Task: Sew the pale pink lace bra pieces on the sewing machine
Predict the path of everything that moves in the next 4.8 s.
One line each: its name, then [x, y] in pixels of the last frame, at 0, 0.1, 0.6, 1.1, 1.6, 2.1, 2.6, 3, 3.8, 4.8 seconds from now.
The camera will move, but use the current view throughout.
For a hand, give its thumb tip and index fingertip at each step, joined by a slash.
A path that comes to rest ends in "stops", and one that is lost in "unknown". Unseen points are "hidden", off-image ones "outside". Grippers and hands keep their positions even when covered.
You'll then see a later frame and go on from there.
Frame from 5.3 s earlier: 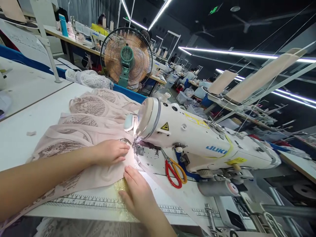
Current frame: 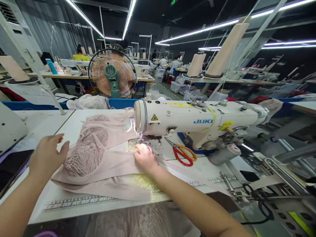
pale pink lace bra piece: [96, 168] [99, 167] [96, 165] [96, 161] [99, 158] [99, 156] [100, 155] [100, 157] [86, 185] [98, 162]
right hand: [138, 155]/[135, 159] [138, 156]/[135, 159] [147, 177]/[141, 169] [145, 181]/[142, 169] [134, 174]/[134, 157] [138, 176]/[136, 166] [138, 175]/[136, 167] [133, 192]/[132, 187] [156, 176]/[150, 179] [130, 177]/[129, 166]

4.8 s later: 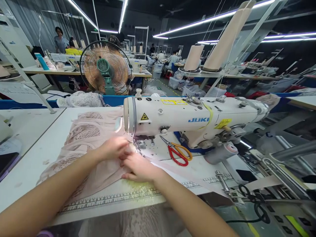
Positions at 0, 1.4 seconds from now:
left hand: [127, 144]/[129, 145] [132, 153]/[134, 152]
right hand: [121, 180]/[121, 168] [135, 184]/[133, 166]

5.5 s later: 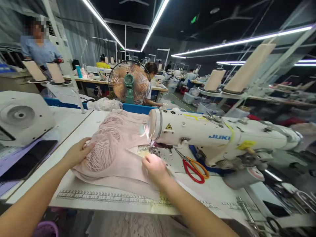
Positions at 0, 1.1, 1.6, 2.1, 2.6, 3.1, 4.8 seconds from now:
pale pink lace bra piece: [109, 165] [107, 159] [108, 156] [110, 154] [110, 153] [111, 151] [106, 170]
right hand: [148, 163]/[144, 163] [152, 186]/[148, 173] [148, 181]/[146, 169] [143, 177]/[141, 165] [147, 186]/[143, 177] [144, 193]/[140, 183] [159, 177]/[159, 180]

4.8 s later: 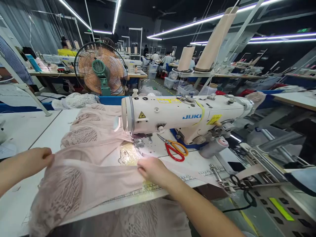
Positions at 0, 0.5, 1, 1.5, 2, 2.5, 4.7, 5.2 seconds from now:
pale pink lace bra piece: [81, 179] [86, 170] [85, 166] [89, 166] [89, 163] [88, 158] [93, 127] [93, 127]
pale pink lace bra piece: hidden hidden hidden hidden hidden hidden outside [138, 228]
right hand: [143, 169]/[143, 171] [119, 177]/[122, 163] [122, 173]/[121, 159] [136, 178]/[131, 166] [135, 178]/[131, 165] [133, 173]/[130, 159] unknown

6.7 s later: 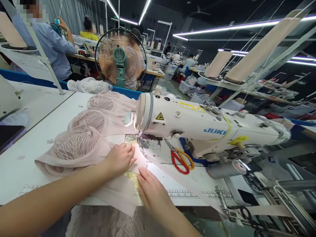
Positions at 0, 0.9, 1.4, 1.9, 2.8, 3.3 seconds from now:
pale pink lace bra piece: [89, 153] [90, 148] [90, 146] [92, 145] [98, 150] [111, 157]
left hand: [134, 159]/[133, 151] [132, 151]/[134, 150] [124, 155]/[134, 153] [123, 144]/[133, 145] [75, 156]/[89, 145] unknown
right hand: [142, 187]/[136, 177] [129, 178]/[130, 162] [127, 175]/[128, 161] [135, 177]/[133, 165] [125, 206]/[126, 203] [164, 181]/[154, 183]

